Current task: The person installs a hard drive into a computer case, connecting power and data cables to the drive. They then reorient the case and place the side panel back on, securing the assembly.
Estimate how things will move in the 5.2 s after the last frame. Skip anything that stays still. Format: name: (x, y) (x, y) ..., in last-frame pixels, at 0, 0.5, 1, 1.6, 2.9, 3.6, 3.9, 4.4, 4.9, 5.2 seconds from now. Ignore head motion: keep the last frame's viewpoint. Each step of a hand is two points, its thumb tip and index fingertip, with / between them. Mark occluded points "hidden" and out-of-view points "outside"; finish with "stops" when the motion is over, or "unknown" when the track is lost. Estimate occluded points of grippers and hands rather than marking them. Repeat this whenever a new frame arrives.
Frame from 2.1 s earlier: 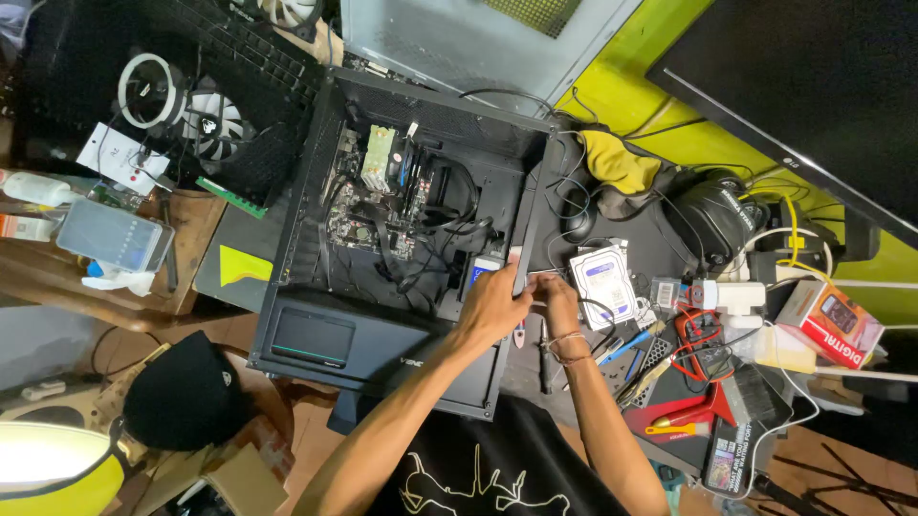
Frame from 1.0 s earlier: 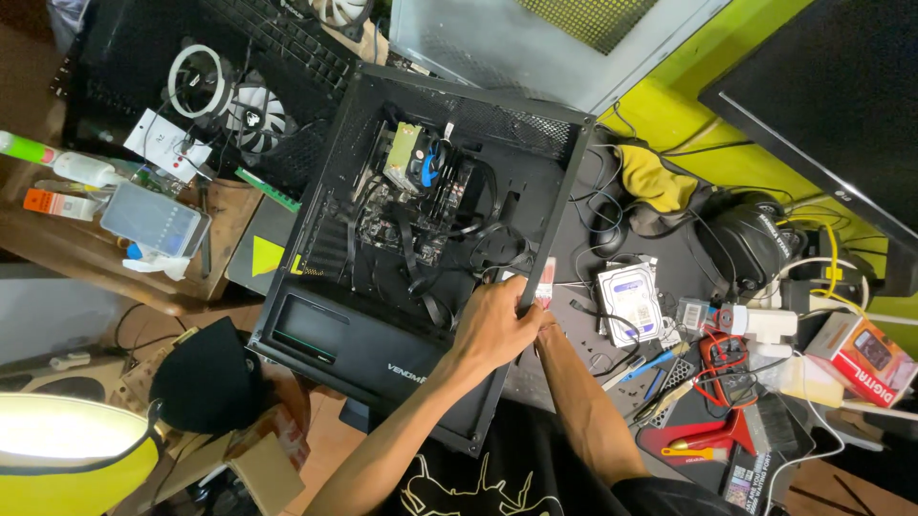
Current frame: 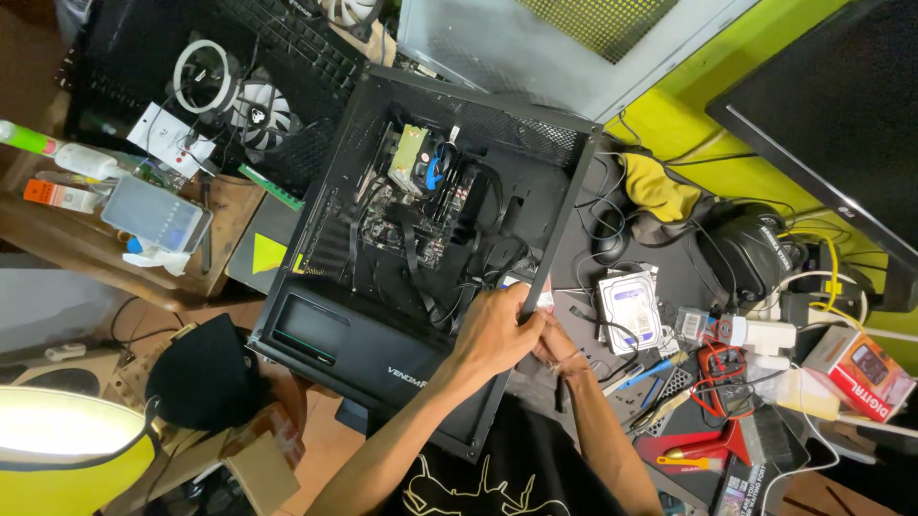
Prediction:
black computer case: (427, 261) (426, 262) (427, 260) (432, 256) (414, 264) (432, 256) (444, 258) stops
left hand: (544, 311)/(521, 322) (538, 313)/(515, 326) (542, 312)/(518, 323) (535, 311)/(519, 324) (521, 310)/(497, 321) (541, 322)/(520, 328) (549, 327)/(535, 330) (460, 322)/(460, 303) (448, 305)/(443, 303) (439, 278)/(435, 279)
right hand: (525, 313)/(522, 311) (562, 324)/(567, 330) (536, 309)/(531, 299) (513, 310)/(509, 304) (537, 324)/(528, 320) (535, 271)/(522, 270) (543, 268)/(521, 265) (537, 277)/(548, 268) (559, 280)/(550, 270) (564, 283)/(548, 274)

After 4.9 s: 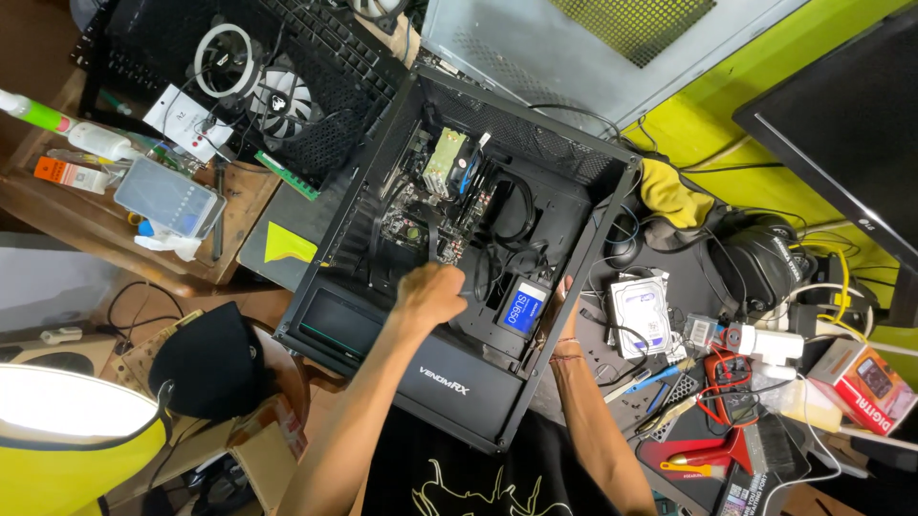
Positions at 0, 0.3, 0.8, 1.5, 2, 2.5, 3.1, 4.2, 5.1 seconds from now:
black computer case: (459, 258) (458, 257) (455, 256) (454, 259) (438, 260) (481, 265) (566, 284) (518, 242) (437, 201)
left hand: (459, 303)/(453, 301) (455, 275)/(452, 275) (470, 308)/(472, 309) (484, 328)/(470, 308) (550, 311)/(530, 322) (539, 300)/(511, 328) (517, 292)/(498, 325) (605, 319)/(564, 286) (504, 245)/(472, 233)
right hand: (569, 283)/(559, 272) (573, 287)/(557, 276) (568, 281)/(552, 270) (551, 285)/(560, 276) (565, 265)/(533, 268) (585, 262)/(608, 265) (631, 302)/(637, 312) (614, 259)/(598, 269) (522, 255)/(502, 259)

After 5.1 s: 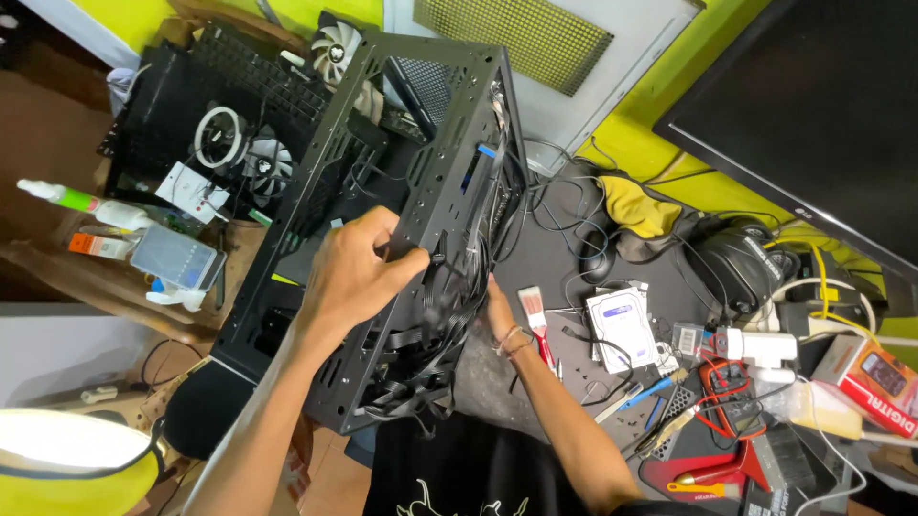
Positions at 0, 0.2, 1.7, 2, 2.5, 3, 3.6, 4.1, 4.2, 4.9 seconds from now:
black computer case: (387, 229) (390, 235) (441, 269) (449, 274) stops
black SATA data cable: hidden hidden (318, 306) (318, 306) (318, 306) (349, 253) (314, 277) (271, 294) (266, 289) (355, 275)
black SATA data cable: hidden hidden hidden hidden hidden hidden hidden (396, 258) (406, 242) (429, 236)
left hand: (421, 258)/(396, 250) (418, 265)/(392, 261) (317, 248)/(323, 251) (332, 257)/(339, 256) (354, 264)/(345, 216) (381, 266)/(375, 259) (354, 276)/(340, 283) (297, 280)/(287, 294) (288, 271)/(277, 284) (390, 281)/(367, 281)
right hand: (488, 274)/(475, 281) (493, 278)/(484, 288) (529, 295)/(537, 309) (540, 315)/(553, 325) (545, 305)/(557, 313) (535, 261)/(570, 240) (449, 272)/(443, 256) (395, 263)/(387, 256) (409, 245)/(408, 238) (416, 240)/(421, 251)

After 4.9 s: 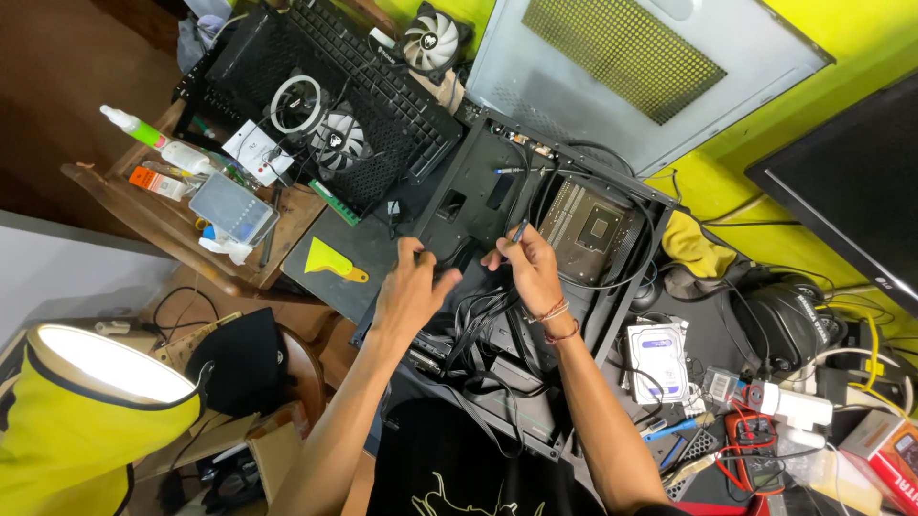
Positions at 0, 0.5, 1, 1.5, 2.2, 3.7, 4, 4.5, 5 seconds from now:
black SATA data cable: (438, 264) (440, 273) (442, 273) (463, 298) (566, 325) (576, 365) (573, 405) (568, 429) (617, 364)
black SATA data cable: (515, 239) (515, 242) (512, 249) (497, 285) (575, 319) (590, 370) (574, 383) (565, 387) (610, 348)
left hand: (456, 276)/(432, 271) (435, 284)/(448, 275) (438, 301)/(433, 294) (460, 291)/(466, 302) (578, 323)/(578, 314) (581, 364)/(587, 368) (570, 386)/(576, 377) (558, 392)/(567, 379) (607, 348)/(615, 338)
right hand: (501, 241)/(505, 253) (501, 246)/(505, 258) (509, 249)/(505, 261) (499, 282)/(492, 287) (542, 319)/(537, 344) (621, 361)/(605, 353) (633, 415)/(619, 399) (635, 460)/(621, 441) (643, 383)/(640, 380)

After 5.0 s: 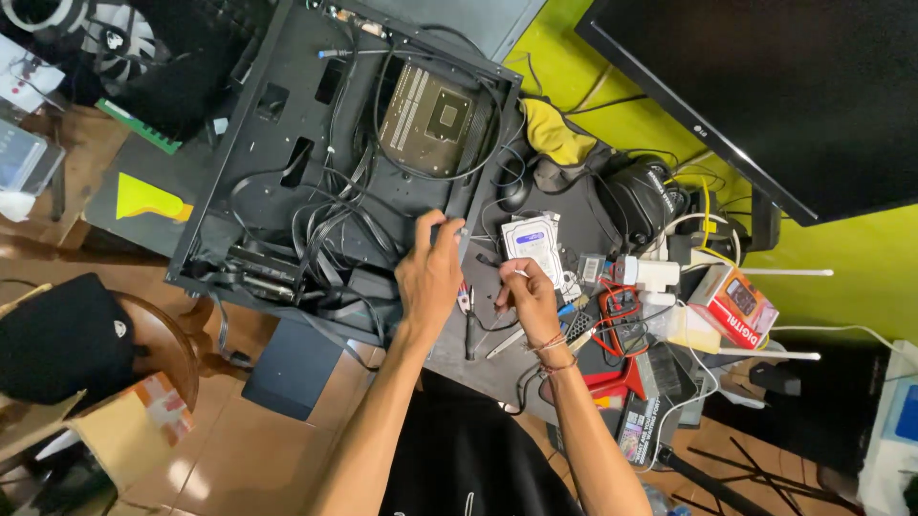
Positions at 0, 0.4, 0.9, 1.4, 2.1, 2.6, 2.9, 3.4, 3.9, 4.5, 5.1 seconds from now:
hard drive with white and blue label: (532, 248) (532, 238) (544, 226) (511, 247) (457, 296) (522, 258) (536, 227) (515, 231) (524, 242) stops
black SATA data cable: (442, 236) (447, 227) (444, 241) (408, 269) (362, 292) (430, 261) (468, 227) (468, 220) (398, 273) (257, 309) (174, 268)
black SATA data cable: (458, 235) (464, 223) (457, 232) (426, 263) (379, 279) (443, 254) (478, 214) (476, 210) (408, 265) (314, 293) (313, 286)
left hand: (455, 236)/(461, 224) (458, 227)/(466, 214) (461, 231)/(460, 221) (422, 264)/(426, 254) (379, 279)/(387, 266) (451, 259)/(448, 245) (479, 217)/(482, 200) (480, 212)/(479, 195) (422, 261)/(419, 260) (223, 317)/(240, 312) (175, 280)/(160, 255)
right hand: (505, 271)/(503, 270) (501, 261)/(550, 222) (513, 245)/(561, 196) (540, 227)/(525, 223) (443, 340)/(440, 235) (492, 283)/(538, 212) (506, 233)/(562, 188) (494, 249)/(537, 205) (469, 225)/(464, 217) (289, 301)/(274, 298) (305, 284)/(294, 267)

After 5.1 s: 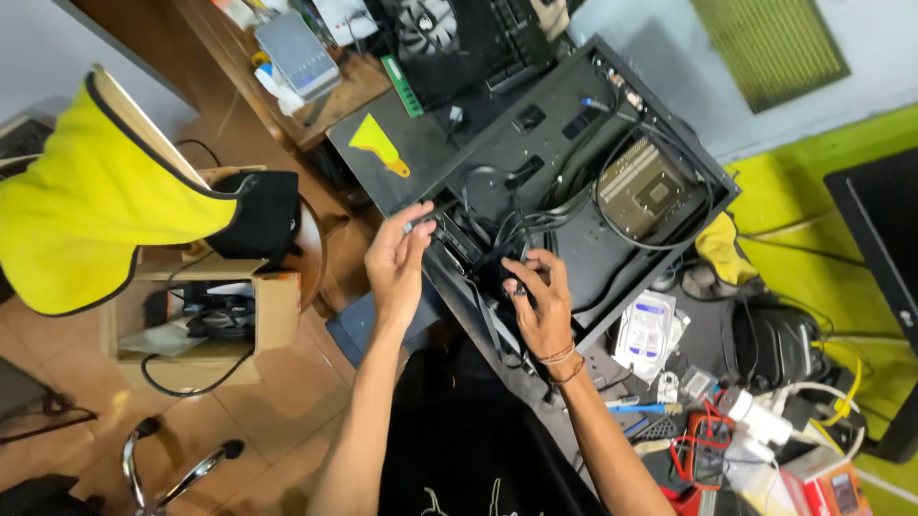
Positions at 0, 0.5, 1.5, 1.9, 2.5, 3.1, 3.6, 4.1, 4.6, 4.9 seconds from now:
black SATA data cable: (427, 219) (461, 196) (472, 206) (488, 213) (476, 234) (470, 238) (417, 236) (459, 226) (446, 231) (493, 230)
black SATA data cable: (516, 284) (529, 261) (558, 250) (474, 285) (482, 257) (509, 215) (573, 236) (489, 287) (484, 284) (521, 269)
left hand: (423, 228)/(424, 205) (462, 204)/(463, 191) (474, 214)/(467, 213) (486, 237)/(484, 179) (475, 256)/(471, 217) (470, 254)/(469, 224) (395, 239)/(386, 219) (443, 235)/(442, 229) (418, 226)/(423, 230) (496, 245)/(489, 244)
right hand: (513, 279)/(507, 261) (524, 265)/(512, 272) (541, 241)/(528, 252) (467, 279)/(454, 278) (479, 259)/(492, 287) (519, 212)/(499, 214) (569, 224)/(545, 239) (473, 258)/(478, 261) (462, 259)/(466, 266) (499, 245)/(495, 229)

